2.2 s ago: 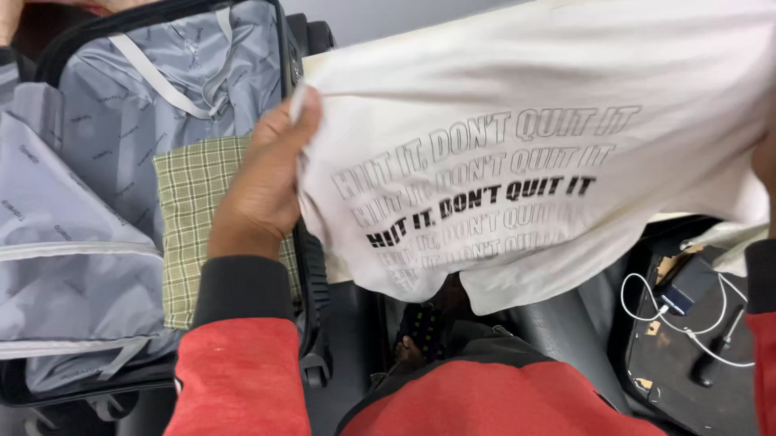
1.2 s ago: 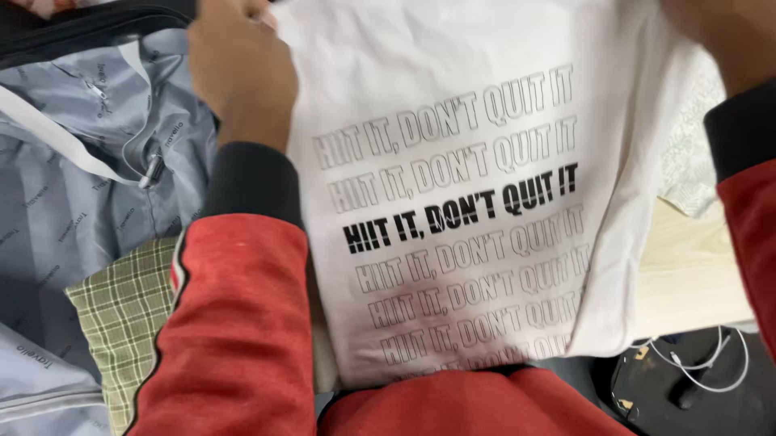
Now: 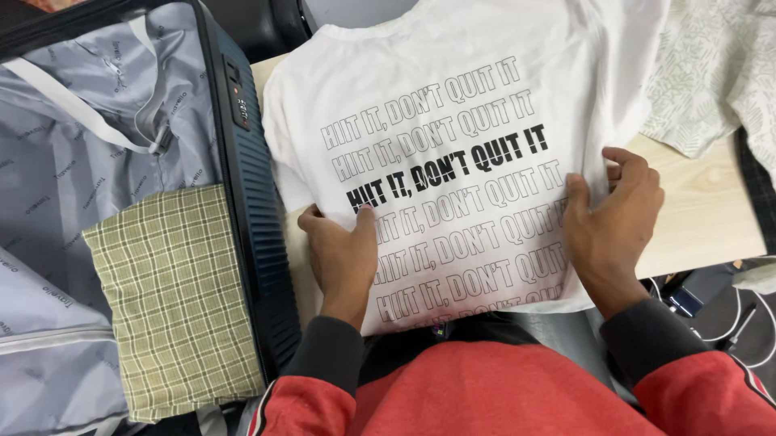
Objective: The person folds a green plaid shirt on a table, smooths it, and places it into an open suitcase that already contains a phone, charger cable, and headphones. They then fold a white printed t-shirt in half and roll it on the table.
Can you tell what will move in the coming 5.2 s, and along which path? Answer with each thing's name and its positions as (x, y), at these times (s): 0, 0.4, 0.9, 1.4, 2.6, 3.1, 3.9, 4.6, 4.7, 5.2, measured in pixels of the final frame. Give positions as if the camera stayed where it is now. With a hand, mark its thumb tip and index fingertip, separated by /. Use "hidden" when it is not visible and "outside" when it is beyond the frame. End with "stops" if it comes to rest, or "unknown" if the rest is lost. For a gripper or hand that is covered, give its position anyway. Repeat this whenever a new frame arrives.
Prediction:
white printed t-shirt: (455, 176) (470, 178) (470, 190) (485, 183) (499, 182) (485, 169) (477, 162) (491, 165) (492, 168) (502, 182)
left hand: (370, 212)/(323, 210) (362, 209)/(352, 210) (386, 248)/(377, 247) (347, 205)/(331, 194) (331, 181)/(305, 199) (318, 140)/(279, 112) (350, 142)/(294, 117) (362, 217)/(353, 221) (351, 215)/(340, 217) (387, 291)/(378, 286)
right hand: (573, 180)/(611, 159) (641, 151)/(658, 145) (617, 160)/(628, 164) (657, 137)/(674, 139) (669, 113)/(681, 127) (673, 44)/(699, 15) (536, 83)/(588, 40) (654, 161)/(674, 166) (667, 156)/(686, 160) (655, 200)/(677, 197)

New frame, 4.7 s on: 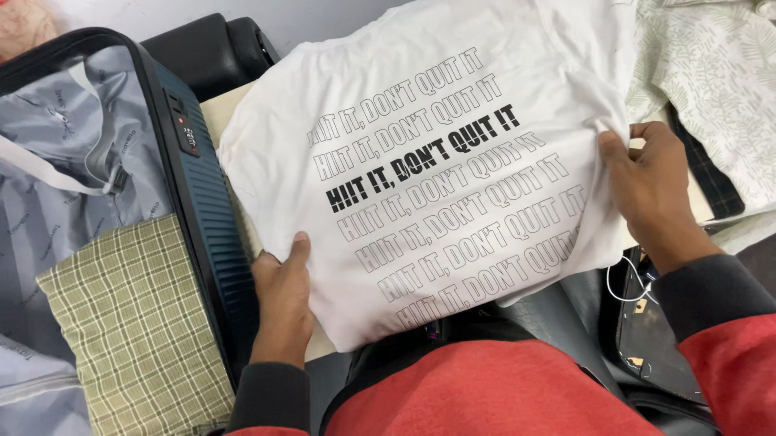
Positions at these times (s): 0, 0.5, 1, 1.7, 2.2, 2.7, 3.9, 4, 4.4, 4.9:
white printed t-shirt: (436, 170) (449, 183) (440, 195) (432, 197) (447, 174) (481, 144) (446, 170) (436, 176) (406, 199) (379, 207)
left hand: (304, 232)/(298, 235) (345, 302)/(341, 299) (346, 311)/(332, 300) (337, 318)/(273, 327) (444, 210)/(438, 195) (630, 129)/(600, 75) (411, 27)/(407, 41) (394, 38)/(391, 48) (372, 67)/(380, 57) (304, 110)/(299, 94)
right hand: (600, 138)/(621, 141) (598, 182)/(622, 177) (615, 212)/(638, 207) (630, 201)/(665, 202) (626, 220)/(658, 208) (643, 226)/(653, 204) (568, 292)/(594, 288) (547, 300)/(572, 296) (487, 329)/(500, 321) (407, 362)/(421, 349)

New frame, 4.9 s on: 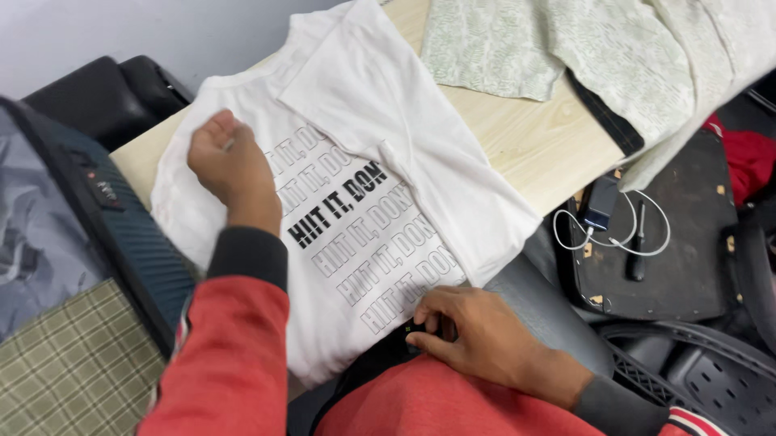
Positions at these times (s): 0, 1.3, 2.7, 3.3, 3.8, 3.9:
white printed t-shirt: (346, 200) (342, 225) (358, 222) (385, 212) (346, 218) (344, 216)
left hand: (239, 126)/(229, 111) (223, 208)/(243, 186) (234, 144)/(190, 100) (303, 120)/(287, 83) (346, 306)/(297, 292) (357, 317)/(313, 305)
right hand: (417, 341)/(426, 325) (333, 376)/(348, 353) (415, 352)/(423, 335) (485, 327)/(482, 318) (496, 232)/(529, 203) (485, 228)/(514, 202)

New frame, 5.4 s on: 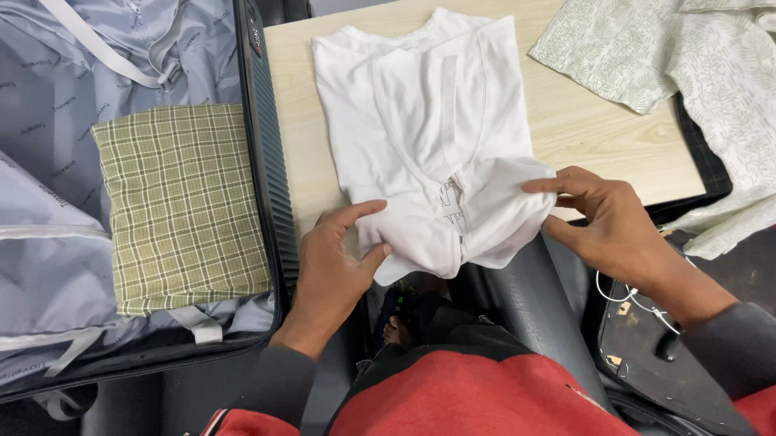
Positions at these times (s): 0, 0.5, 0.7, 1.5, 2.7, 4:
white printed t-shirt: (430, 145) (428, 147) (427, 156) (422, 143) (411, 125) (431, 189)
left hand: (386, 246)/(381, 204) (382, 269)/(338, 226) (377, 266)/(370, 263) (349, 131)/(349, 146) (305, 21)/(301, 31) (412, 329)/(405, 328)
right hand: (541, 225)/(521, 190) (517, 245)/(546, 204) (517, 241)/(513, 246) (491, 122)/(516, 127) (458, 8)/(477, 3) (503, 293)/(503, 290)

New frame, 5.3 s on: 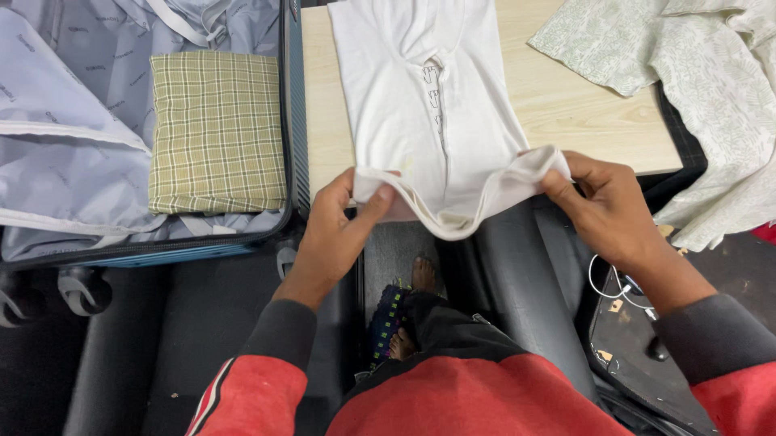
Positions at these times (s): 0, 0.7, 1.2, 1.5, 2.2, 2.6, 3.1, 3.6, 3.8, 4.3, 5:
white printed t-shirt: (436, 115) (423, 57) (418, 65) (418, 70) (416, 61) (414, 71) (413, 65) (442, 106) (440, 115) (446, 109) (437, 94)
left hand: (389, 192)/(390, 174) (337, 53)/(372, 59) (337, 35)/(343, 43) (350, 53)/(338, 50) (366, 116)/(354, 138) (342, 141)/(328, 138) (365, 169)/(355, 151) (368, 161)/(369, 168) (372, 153)/(367, 162) (385, 174)/(373, 167) (370, 120)/(356, 122)
right hand: (549, 180)/(537, 182) (520, 10)/(490, 35) (477, 8)/(471, 30) (470, 26)/(475, 32) (483, 53)/(496, 66) (487, 80)/(516, 73) (489, 152)/(486, 124) (548, 126)/(542, 145) (536, 132)/(534, 127) (537, 163)/(535, 174) (514, 97)/(510, 111)

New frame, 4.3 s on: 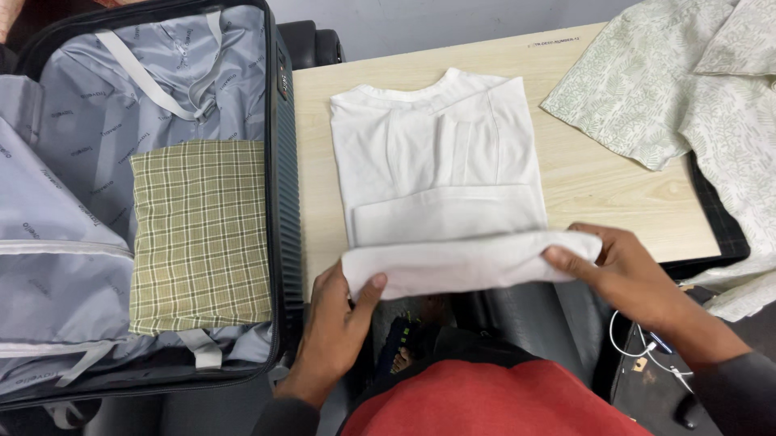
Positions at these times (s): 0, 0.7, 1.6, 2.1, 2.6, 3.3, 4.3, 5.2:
white printed t-shirt: (446, 194) (436, 175) (454, 191) (459, 187) (450, 184) (449, 189) (447, 180) (393, 175)
left hand: (383, 273)/(370, 255) (365, 209)/(352, 202) (371, 180)/(368, 173) (378, 175)/(370, 157) (416, 181)/(407, 144) (429, 204)/(391, 156) (381, 191)/(378, 188) (368, 191)/(363, 181)
right hand: (547, 254)/(544, 256) (519, 181)/(515, 187) (535, 171)/(527, 183) (543, 173)/(557, 185) (487, 174)/(513, 137) (450, 201)/(488, 153) (512, 162)/(525, 160) (405, 208)/(415, 156)

